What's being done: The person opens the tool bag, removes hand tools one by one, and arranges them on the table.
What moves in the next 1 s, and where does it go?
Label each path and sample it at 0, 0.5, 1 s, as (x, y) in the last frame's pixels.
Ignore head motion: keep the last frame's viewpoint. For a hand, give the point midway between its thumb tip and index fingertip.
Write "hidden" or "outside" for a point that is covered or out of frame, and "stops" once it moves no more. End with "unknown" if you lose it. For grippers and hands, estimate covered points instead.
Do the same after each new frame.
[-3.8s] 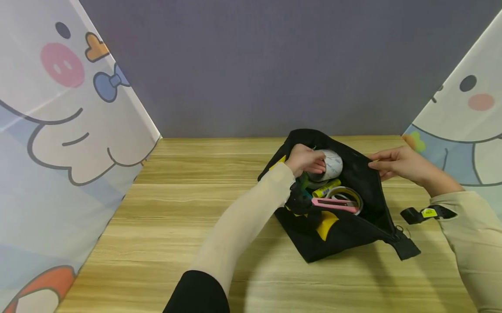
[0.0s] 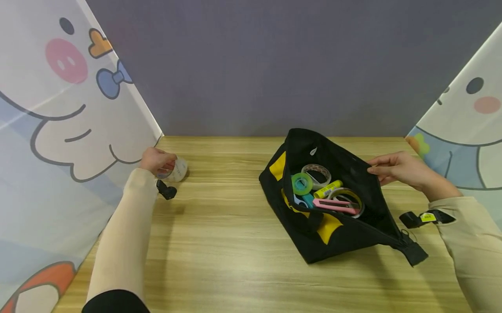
left hand: (170, 161) (172, 169) (178, 150)

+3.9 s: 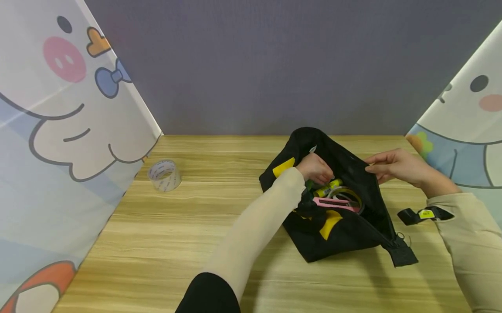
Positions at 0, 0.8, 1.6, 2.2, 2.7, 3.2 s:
white tape roll with yellow core: (345, 201) (346, 201) (340, 197) (332, 188) (334, 179) (320, 163)
left hand: (338, 179) (335, 198) (329, 190) (323, 178) (326, 166) (311, 151)

